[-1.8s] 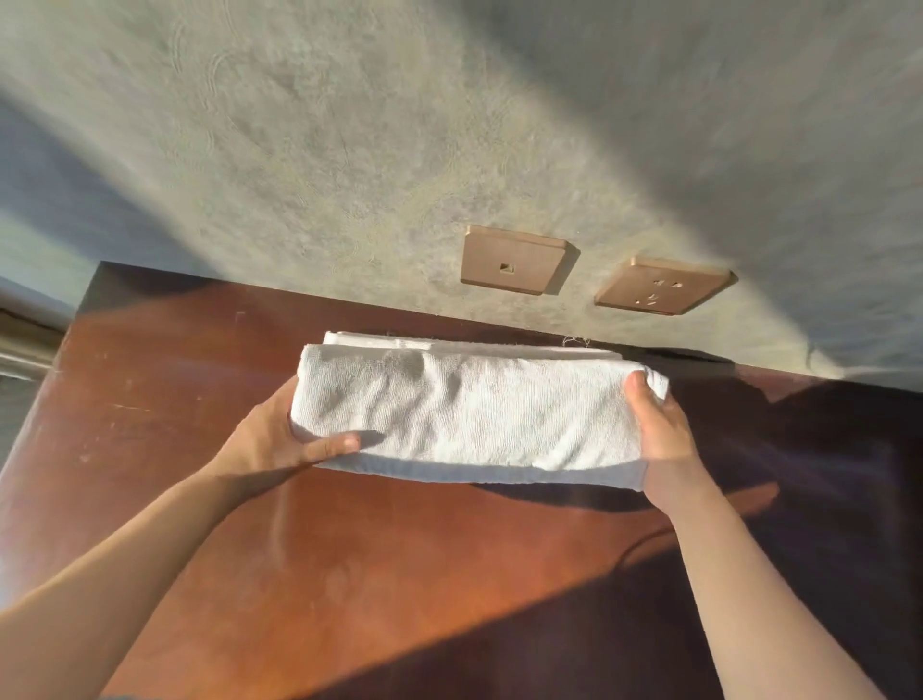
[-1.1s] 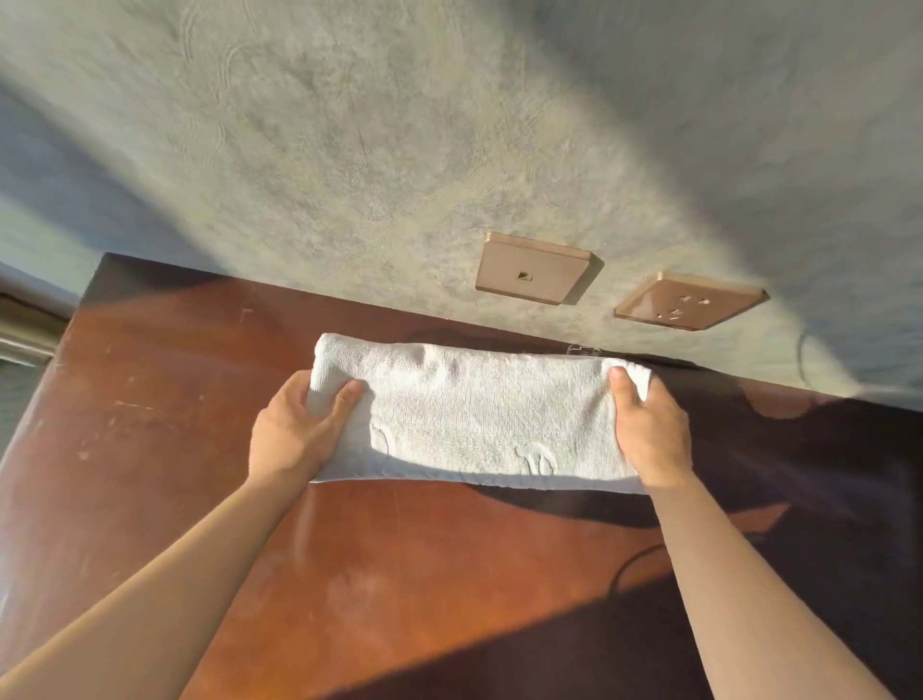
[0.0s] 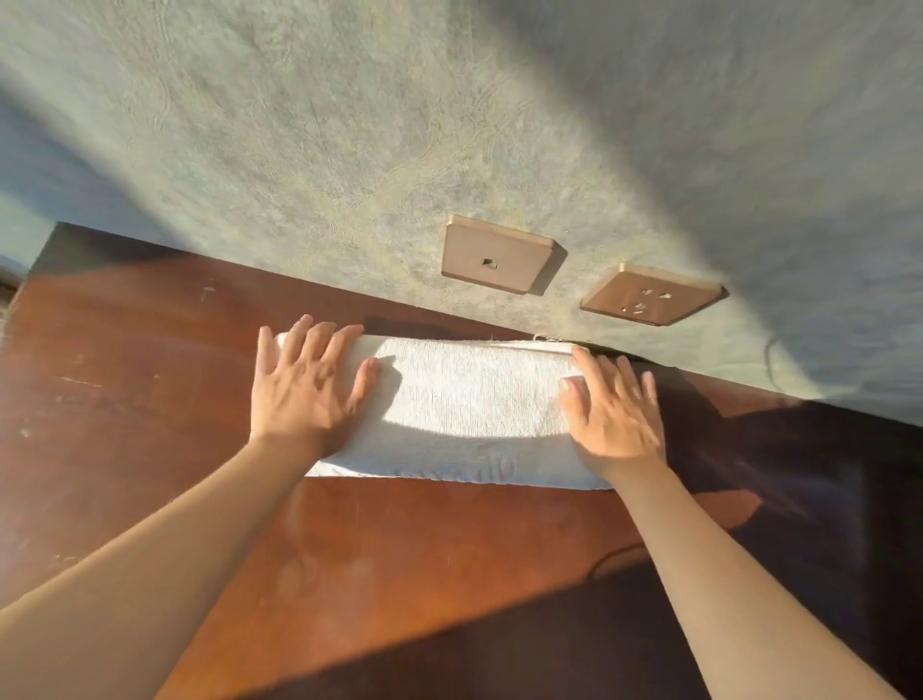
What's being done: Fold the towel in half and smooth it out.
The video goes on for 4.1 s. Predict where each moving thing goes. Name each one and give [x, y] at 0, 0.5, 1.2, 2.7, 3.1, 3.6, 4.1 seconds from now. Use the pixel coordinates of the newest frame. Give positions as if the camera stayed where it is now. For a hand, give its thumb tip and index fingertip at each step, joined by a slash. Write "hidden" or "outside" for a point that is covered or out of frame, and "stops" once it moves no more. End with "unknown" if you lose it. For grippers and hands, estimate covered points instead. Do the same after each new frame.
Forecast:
white towel with embossed lettering: [461, 411] [445, 411] [229, 347] [191, 312] [200, 305] stops
left hand: [372, 356]/[354, 331] [365, 351]/[357, 328] [84, 265]/[112, 250] [98, 301]/[107, 238] [85, 299]/[100, 235] [132, 361]/[202, 264] outside
right hand: [572, 380]/[578, 348] [503, 393]/[507, 344] [237, 318]/[270, 284] [189, 320]/[221, 265] [225, 315]/[260, 265] [265, 392]/[335, 323] outside

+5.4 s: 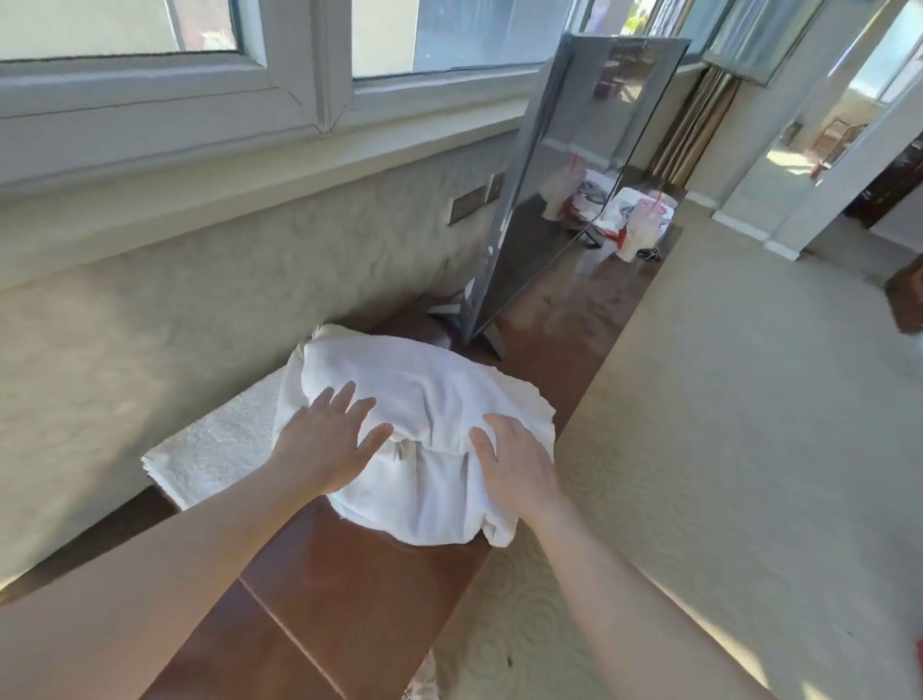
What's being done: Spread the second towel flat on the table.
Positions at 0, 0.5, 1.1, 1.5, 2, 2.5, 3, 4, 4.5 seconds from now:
white towel with frayed edges: [418, 397] [401, 384] [366, 387] outside outside outside outside outside outside
left hand: [387, 423]/[373, 391] [396, 356]/[336, 344] [327, 369]/[296, 355] outside outside outside outside outside outside
right hand: [477, 428]/[488, 414] [444, 368]/[466, 365] [416, 321]/[430, 346] [37, 568]/[102, 564] outside outside outside outside outside

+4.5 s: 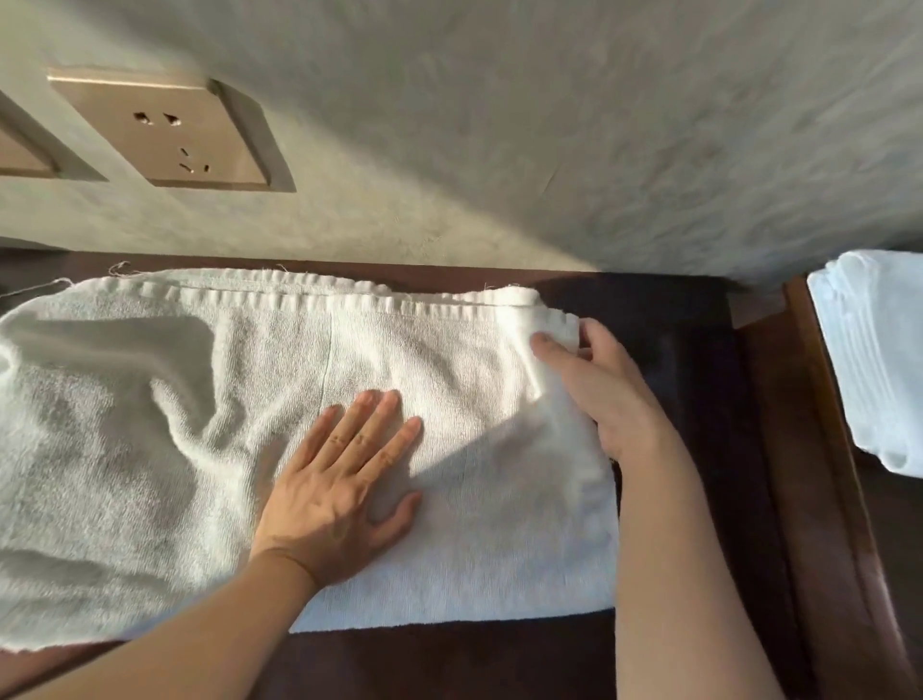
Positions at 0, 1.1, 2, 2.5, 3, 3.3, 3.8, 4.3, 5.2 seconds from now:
white towel with frayed edges: [296, 455] [299, 452] [299, 452] [299, 452] [299, 452] [298, 455] [336, 453] [319, 451] [320, 457]
left hand: [408, 492]/[408, 412] [412, 494]/[408, 402] [413, 488]/[403, 400] [405, 486]/[406, 415] outside outside [52, 396]/[24, 314] [110, 501]/[102, 534] [142, 511]/[81, 517]
right hand: [532, 337]/[538, 342] [479, 387]/[500, 332] [481, 441]/[521, 385] [466, 466]/[486, 407] [99, 481]/[124, 403] [158, 477]/[216, 412] [199, 483]/[251, 421] [230, 468]/[251, 419] [248, 476]/[269, 423]

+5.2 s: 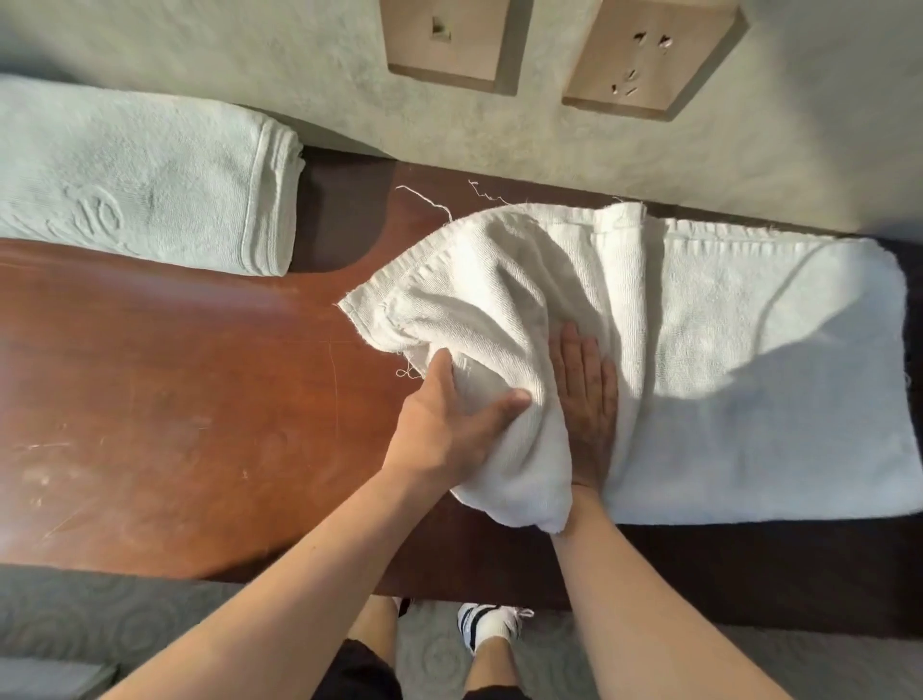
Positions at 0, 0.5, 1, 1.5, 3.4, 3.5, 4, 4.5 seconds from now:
white towel with frayed edges: [635, 368] [609, 367] [602, 366] [620, 367] [613, 366] [606, 358] [611, 366] [603, 369]
left hand: [531, 387]/[463, 386] [426, 386]/[370, 386] [359, 306]/[320, 348] [530, 365]/[459, 356] [360, 225]/[417, 234] [387, 214]/[439, 207] [357, 290]/[313, 290] [350, 372]/[293, 348]
right hand: [548, 378]/[565, 335] [524, 380]/[551, 330] [520, 382]/[552, 327] [527, 378]/[554, 330] [527, 379]/[547, 330] stops

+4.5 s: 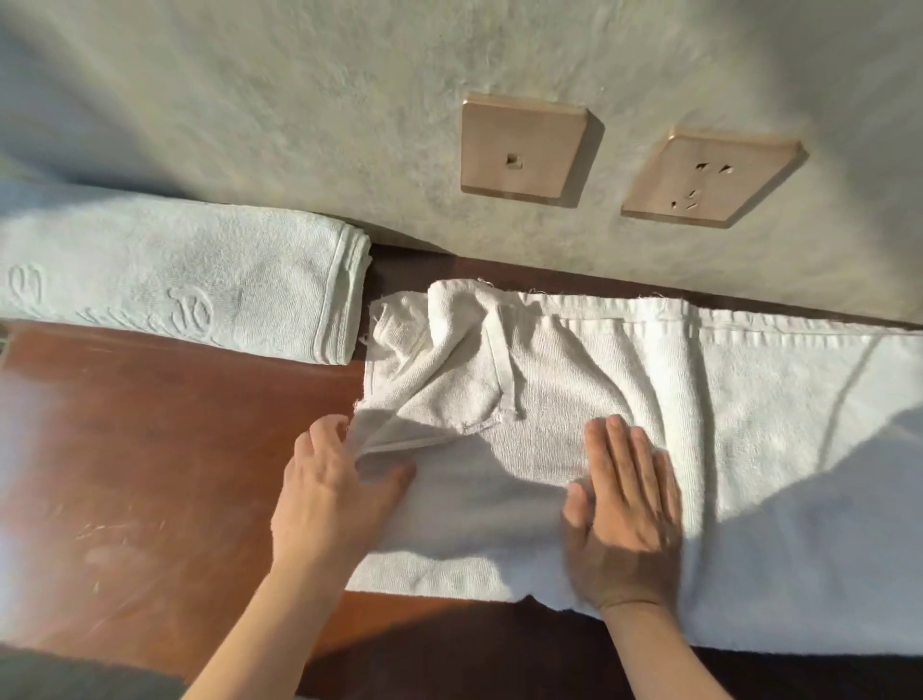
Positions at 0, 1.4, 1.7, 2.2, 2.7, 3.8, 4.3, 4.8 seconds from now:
white towel with frayed edges: [671, 469] [671, 463] [669, 458] [669, 466] [665, 464] [663, 464] [660, 459] [660, 437]
left hand: [408, 462]/[352, 435] [462, 326]/[434, 336] [452, 334]/[447, 289] [494, 344]/[445, 313] [453, 307]/[422, 269] [434, 308]/[446, 289] [412, 272]/[410, 266] [427, 267]/[416, 271]
right hand: [585, 477]/[603, 422] [585, 475]/[601, 426] [580, 473]/[598, 422] [583, 475]/[600, 426] [581, 481]/[598, 425] [567, 481]/[593, 424] [652, 335]/[649, 309] [671, 295]/[674, 301]

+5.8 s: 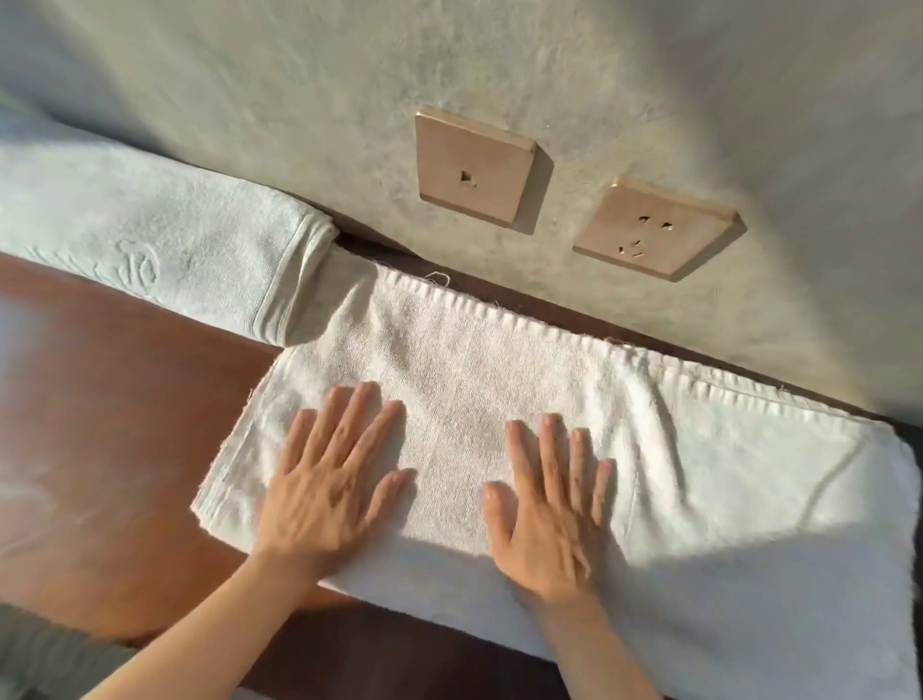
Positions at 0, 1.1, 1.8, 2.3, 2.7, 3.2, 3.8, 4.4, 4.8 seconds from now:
left hand: [401, 472]/[388, 403] [638, 492]/[635, 424] [642, 491]/[643, 418] [639, 495]/[643, 420] [642, 498]/[646, 421] [635, 498]/[640, 422] [641, 499]/[645, 423] [646, 494]/[643, 418] [639, 482]/[637, 413]
right hand: [492, 486]/[521, 426] [702, 472]/[716, 419] [750, 465]/[776, 416] [808, 541]/[854, 506] [849, 568]/[890, 529] [814, 581]/[856, 534] [717, 492]/[733, 435] [728, 476]/[759, 426] [658, 512]/[674, 461]

